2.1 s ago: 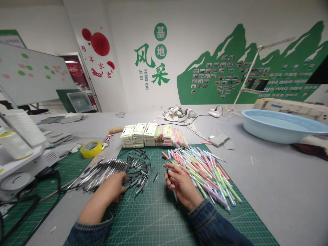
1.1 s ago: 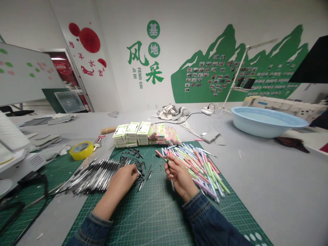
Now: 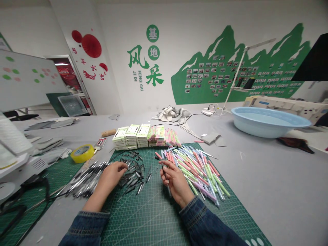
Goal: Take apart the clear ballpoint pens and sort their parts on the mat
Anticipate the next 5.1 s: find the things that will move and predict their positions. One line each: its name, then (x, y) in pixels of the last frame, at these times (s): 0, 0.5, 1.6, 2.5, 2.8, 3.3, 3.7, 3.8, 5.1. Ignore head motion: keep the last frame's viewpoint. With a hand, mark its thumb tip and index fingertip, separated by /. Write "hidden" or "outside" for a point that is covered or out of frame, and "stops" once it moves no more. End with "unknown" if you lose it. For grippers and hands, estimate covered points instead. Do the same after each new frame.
left hand: (125, 169)/(127, 169) (121, 164)/(124, 164) (126, 154)/(129, 152) (149, 164)/(150, 157) (153, 162)/(156, 158) (152, 159)/(153, 160) (141, 168)/(143, 166) (137, 170)/(140, 169) (140, 164)/(141, 164)

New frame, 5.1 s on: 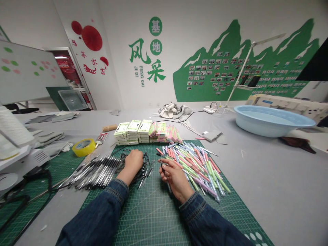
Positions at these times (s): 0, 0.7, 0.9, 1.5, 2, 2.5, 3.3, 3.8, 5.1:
clear ballpoint pen: (167, 178) (153, 170) (153, 170) (154, 172) (157, 182) (157, 183) (145, 172) (145, 172) (90, 163)
left hand: (141, 159)/(142, 159) (149, 163)/(149, 161) (149, 163)/(149, 161) (152, 168)/(154, 166) (153, 168)/(152, 168) (151, 168)/(154, 167) (141, 161)/(144, 160) (139, 161)/(142, 158) (94, 165)/(95, 164)
right hand: (163, 165)/(160, 161) (155, 173)/(152, 168) (154, 173)/(151, 168) (152, 176)/(156, 173) (152, 173)/(152, 175) (151, 177)/(155, 176) (148, 177)/(146, 182) (148, 178)/(144, 185) (166, 163)/(165, 163)

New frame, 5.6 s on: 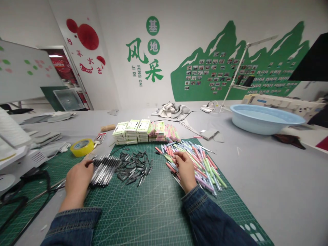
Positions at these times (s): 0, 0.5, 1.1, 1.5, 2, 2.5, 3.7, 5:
clear ballpoint pen: (177, 182) (178, 182) (171, 177) (176, 184) (173, 174) (160, 169) (153, 173) (157, 174)
left hand: (92, 164)/(93, 162) (124, 161)/(126, 159) (134, 166)/(137, 165) (138, 169)/(140, 169) (145, 175)/(143, 176) (144, 168)/(143, 169) (147, 164)/(151, 166) (136, 168)/(137, 161)
right hand: (175, 156)/(174, 154) (173, 166)/(171, 167) (173, 168)/(170, 168) (172, 161)/(171, 160) (176, 164)/(174, 162) (158, 168)/(156, 168) (151, 175)/(148, 174) (155, 169)/(152, 168)

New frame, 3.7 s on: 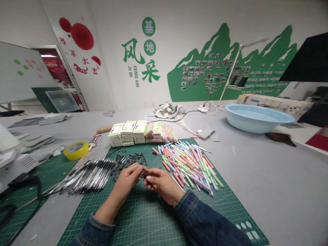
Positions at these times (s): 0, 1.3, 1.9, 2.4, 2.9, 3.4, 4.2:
left hand: (143, 166)/(147, 168) (132, 170)/(133, 163) (144, 176)/(139, 163) (139, 170)/(131, 159) (143, 173)/(136, 163) (140, 170)/(138, 162) (120, 161)/(120, 163)
right hand: (147, 178)/(145, 177) (151, 171)/(148, 170) (151, 170)/(148, 169) (151, 169)/(149, 169) stops

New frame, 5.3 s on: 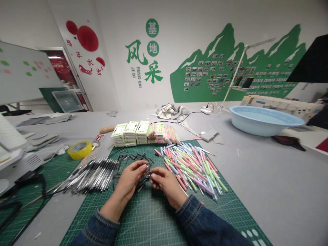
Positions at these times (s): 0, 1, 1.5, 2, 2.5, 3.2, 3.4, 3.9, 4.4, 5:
clear ballpoint pen: (153, 174) (152, 179) (154, 190) (155, 190) (157, 182) (80, 172) (80, 172) hidden hidden hidden
left hand: (147, 166)/(147, 163) (149, 170)/(148, 171) (148, 170)/(150, 171) (148, 171)/(151, 170) (158, 185)/(157, 183) (87, 173)/(85, 174) (86, 173)/(85, 173) (117, 178)/(121, 173) (126, 179)/(129, 175) (122, 168)/(124, 167)
right hand: (151, 176)/(149, 173) (150, 175)/(149, 180) (151, 175)/(148, 183) (150, 177)/(147, 181) (160, 167)/(161, 164) (161, 169)/(162, 167) (160, 169)/(161, 166) (161, 168)/(162, 166) (169, 162)/(168, 158) (165, 159)/(162, 157)

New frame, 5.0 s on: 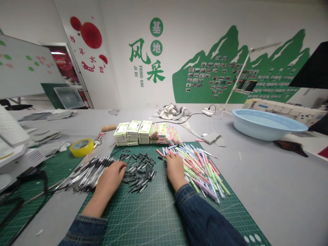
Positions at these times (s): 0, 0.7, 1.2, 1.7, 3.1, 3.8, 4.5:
clear ballpoint pen: (167, 164) (161, 175) (161, 173) (162, 172) (163, 171) (163, 170) (165, 167)
pile of black pen caps: (138, 172) (137, 170) (138, 168) (137, 164) (139, 171) (138, 169) (139, 173)
left hand: (125, 167)/(127, 167) (144, 167)/(143, 157) (146, 163)/(141, 155) (159, 175)/(159, 164) (143, 168)/(136, 160) (154, 194)/(156, 174) (169, 220)/(171, 190)
right hand: (168, 159)/(165, 158) (164, 174)/(159, 170) (163, 174)/(158, 169) (164, 172)/(160, 167) (164, 171)/(161, 166) (164, 169)/(161, 167) (164, 166)/(162, 166)

